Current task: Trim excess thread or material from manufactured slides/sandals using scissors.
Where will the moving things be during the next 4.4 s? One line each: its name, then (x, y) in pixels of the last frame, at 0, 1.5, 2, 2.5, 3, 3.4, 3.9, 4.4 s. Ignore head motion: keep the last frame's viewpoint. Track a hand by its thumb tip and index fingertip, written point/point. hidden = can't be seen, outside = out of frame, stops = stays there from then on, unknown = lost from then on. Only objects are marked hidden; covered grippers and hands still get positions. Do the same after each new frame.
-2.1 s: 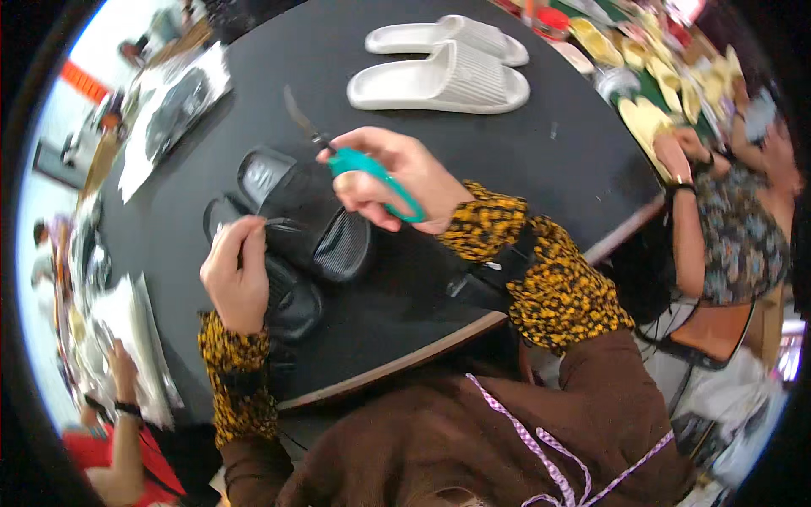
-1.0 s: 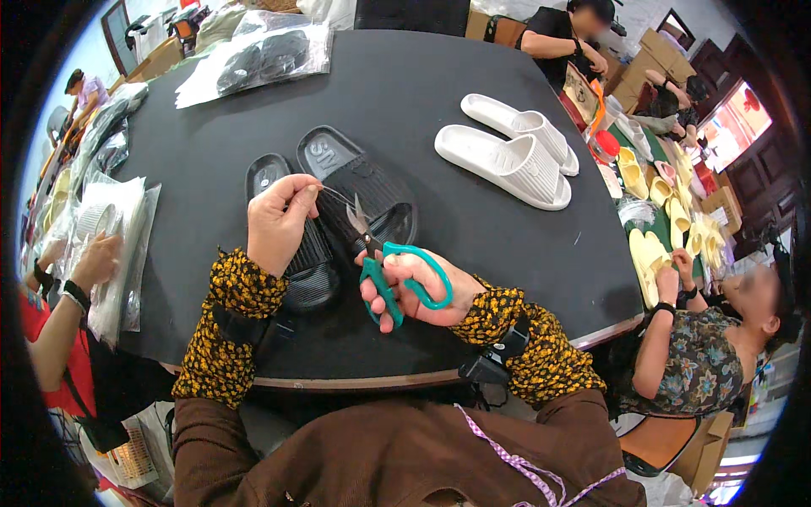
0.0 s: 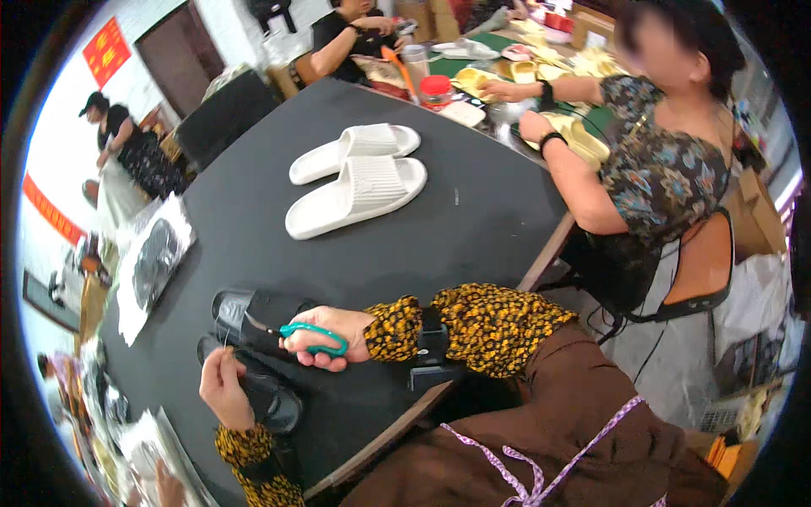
teal-handled scissors: (291, 332) (308, 308) (303, 314) (305, 316) (299, 320) (301, 326) (293, 321) (295, 321)
thin thread scrap: (227, 340) outside hidden hidden hidden hidden hidden hidden
left hand: (227, 354)/(230, 351) outside outside outside outside (285, 505)/(287, 498) (236, 410)/(225, 398) (238, 371)/(228, 356)
right hand: (288, 345)/(287, 347) (306, 306)/(300, 312) (298, 312)/(294, 317) (303, 316)/(297, 318) (303, 329)/(298, 327) (303, 336)/(299, 333) (296, 334)/(290, 331) (294, 333)/(290, 328)

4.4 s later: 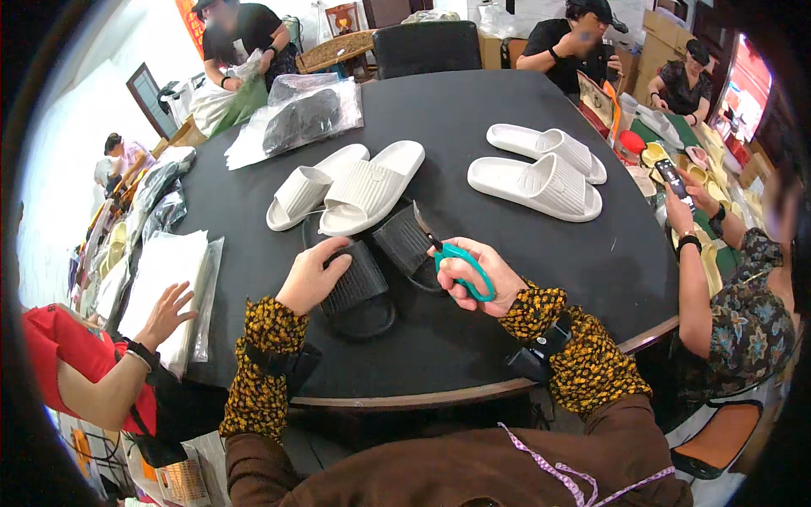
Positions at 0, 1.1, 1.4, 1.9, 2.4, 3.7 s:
teal-handled scissors: (447, 252) (492, 211) (579, 176) (556, 188) (471, 221) (484, 212)
black ribbed slide with size sticker: (352, 279) (405, 276) (433, 223) (430, 153) (409, 185) (413, 225)
black ribbed slide: (408, 241) (445, 223) (447, 148) (385, 77) (366, 127) (412, 148)
left hand: (347, 259)/(345, 240) (418, 240)/(425, 237) (415, 176)/(421, 166) (409, 149)/(384, 110) (390, 179)/(367, 144) (413, 216)/(413, 174)
right hand: (442, 261)/(434, 256) (485, 223)/(478, 204) (584, 173)/(569, 162) (547, 189)/(546, 173) (462, 242)/(472, 210) (470, 226)/(487, 199)

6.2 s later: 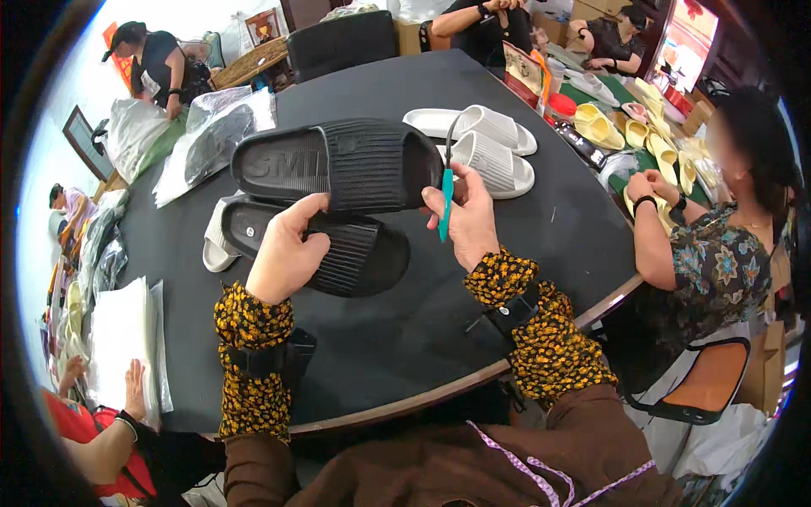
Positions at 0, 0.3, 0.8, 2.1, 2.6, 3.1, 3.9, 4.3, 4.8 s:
teal-handled scissors: (447, 180) (465, 176) (516, 153) (452, 179) (488, 162) (469, 170) (446, 182) stops
black ribbed slide with size sticker: (329, 251) (311, 235) (267, 160) (297, 269) (322, 186) (485, 125) stops
black ribbed slide: (340, 165) (361, 157) (405, 103) (392, 210) (407, 117) (441, 91) stops
white ribbed slide: hidden hidden hidden (306, 202) (306, 202) (306, 202) (356, 205) (385, 206) (383, 209)
white ribbed slide: (218, 238) (218, 238) (218, 238) (218, 238) (218, 238) (218, 238) (218, 238) (306, 229) (318, 224)
left hand: (319, 238)/(331, 202) (295, 224)/(305, 189) (290, 231)/(296, 232) (251, 293)/(257, 285) (270, 226)/(283, 223) (340, 204)/(335, 186) (329, 256)/(324, 236) (421, 286)/(423, 251) (356, 264)/(359, 238)
right hand: (423, 191)/(439, 170) (447, 179)/(457, 167) (502, 156)/(506, 153) (441, 194)/(443, 173) (478, 160)/(478, 151) (458, 172)/(461, 158) (435, 189)/(435, 176) (437, 190)/(440, 173) (431, 191)/(434, 175)

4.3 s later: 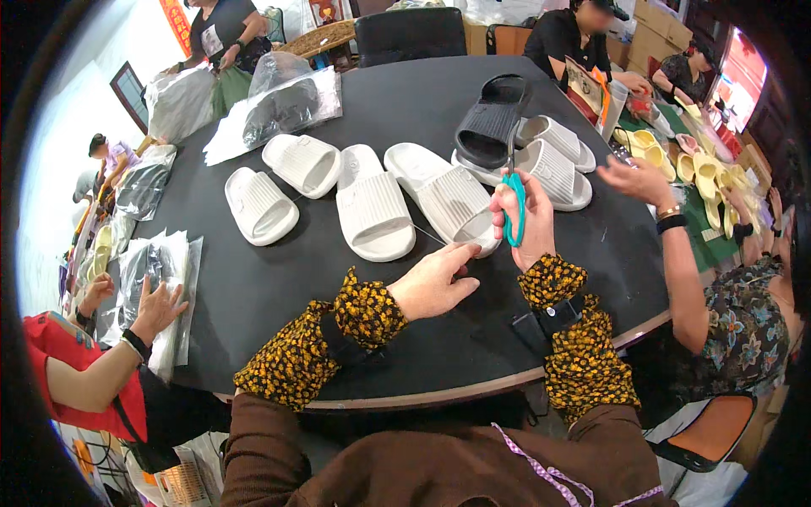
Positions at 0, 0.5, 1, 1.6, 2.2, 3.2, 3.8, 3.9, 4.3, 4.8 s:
teal-handled scissors: (513, 185) (508, 184) (494, 187) (491, 189) (494, 192) (497, 192) stops
left hand: (469, 281)/(476, 248) (409, 249)/(416, 224) (247, 452)/(250, 437) (159, 452)/(172, 450) (159, 482)/(173, 492) (156, 455)/(180, 465) (224, 454)/(245, 458) (227, 461)/(254, 461) outside outside
right hand: (500, 190)/(503, 174) (494, 190)/(497, 175) (485, 195)/(487, 180) (482, 199)/(485, 184) (482, 199)/(484, 186) (488, 201)/(489, 186) (485, 194)/(488, 180) stops

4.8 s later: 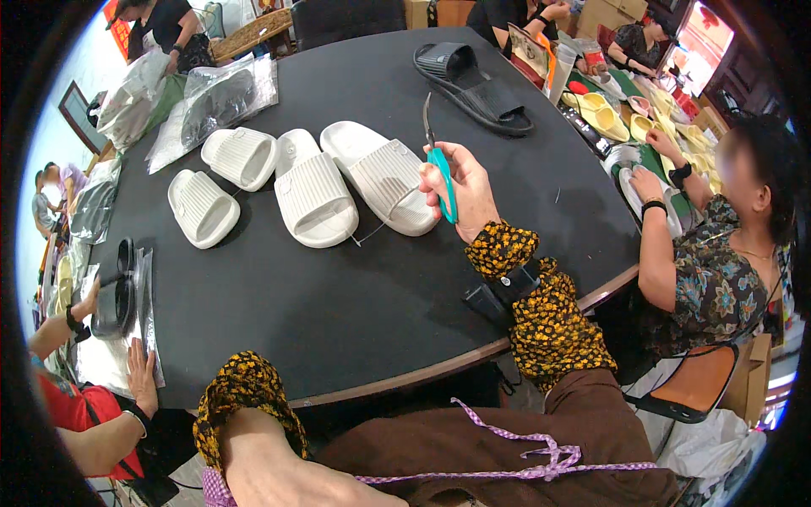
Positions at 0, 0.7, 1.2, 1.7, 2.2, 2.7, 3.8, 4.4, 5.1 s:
teal-handled scissors: (436, 157) (434, 158) (440, 156) (454, 147) (410, 187) (393, 209) (396, 198) (398, 192) (397, 184)
white ribbed slide: (381, 177) (381, 177) (390, 182) (350, 177) (236, 190) (244, 190) (257, 178) (268, 173) (300, 151)
white ribbed slide: (313, 190) (334, 215) (344, 228) (386, 270) (310, 199) (310, 206) (329, 206) (336, 211) (345, 220)
left hand: outside (329, 175)/(324, 160) (366, 194)/(368, 185) (384, 229)/(380, 203) (287, 193)/(270, 176) (282, 197)/(263, 179) (305, 204)/(281, 175) (315, 212)/(293, 177) (326, 220)/(307, 174)
right hand: (421, 166)/(425, 152) (421, 166)/(427, 151) (427, 167)/(432, 149) (439, 153)/(444, 139) (395, 203)/(402, 170) (388, 234)/(392, 200) (391, 216)/(397, 187) (392, 208)/(398, 178) (398, 204)/(402, 170)

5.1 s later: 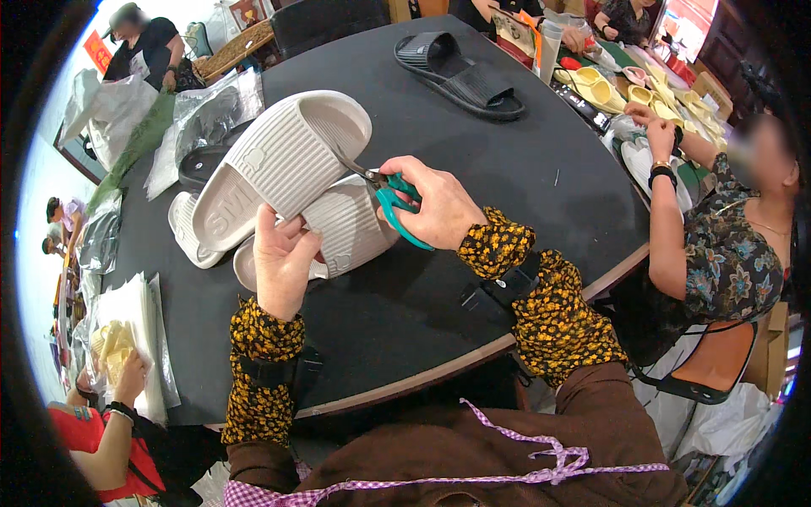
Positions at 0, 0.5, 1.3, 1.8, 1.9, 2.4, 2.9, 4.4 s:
teal-handled scissors: (383, 188) (385, 185) (387, 178) (391, 175) (391, 176) (390, 178) (402, 162) (470, 121)
white ribbed slide: (279, 167) (285, 160) (285, 155) (287, 153) (287, 153) (285, 153) (248, 174) (333, 95)
white ribbed slide: (332, 231) (331, 230) (332, 227) (334, 227) (333, 227) (332, 227) (326, 213) (366, 168)
left hand: (314, 233)/(290, 189) (316, 236)/(293, 187) (321, 235)/(301, 187) (320, 236)/(296, 182) (320, 235)/(297, 182) (319, 234)/(295, 183) (297, 219)/(273, 188) (357, 136)/(355, 107)
right hand: (385, 208)/(387, 172) (385, 205)/(385, 169) (380, 195)/(386, 155) (380, 197)/(389, 155) (380, 192)/(390, 152) (380, 195)/(388, 157) (388, 177)/(402, 145) (448, 144)/(472, 106)

